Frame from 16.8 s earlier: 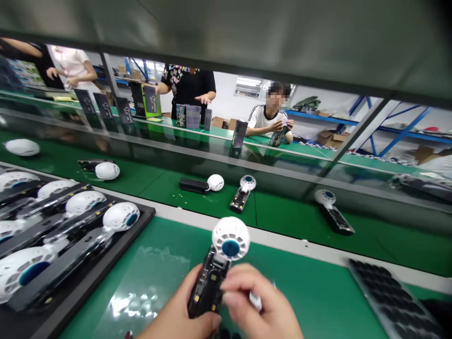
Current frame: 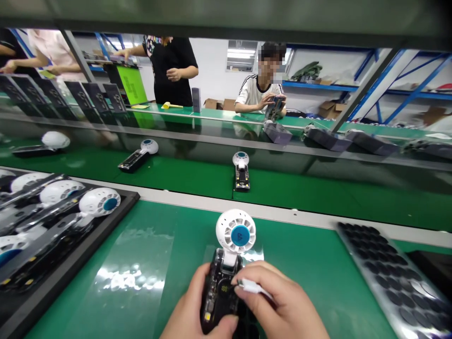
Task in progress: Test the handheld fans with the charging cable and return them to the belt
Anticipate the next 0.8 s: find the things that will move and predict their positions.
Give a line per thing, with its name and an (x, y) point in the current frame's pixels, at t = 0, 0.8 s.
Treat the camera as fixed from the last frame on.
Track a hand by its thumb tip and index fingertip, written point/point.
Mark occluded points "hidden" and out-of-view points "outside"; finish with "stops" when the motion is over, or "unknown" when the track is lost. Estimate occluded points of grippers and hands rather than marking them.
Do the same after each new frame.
white charging cable: (253, 287) (237, 295)
right hand: (242, 287)/(233, 290) (251, 298)/(227, 292)

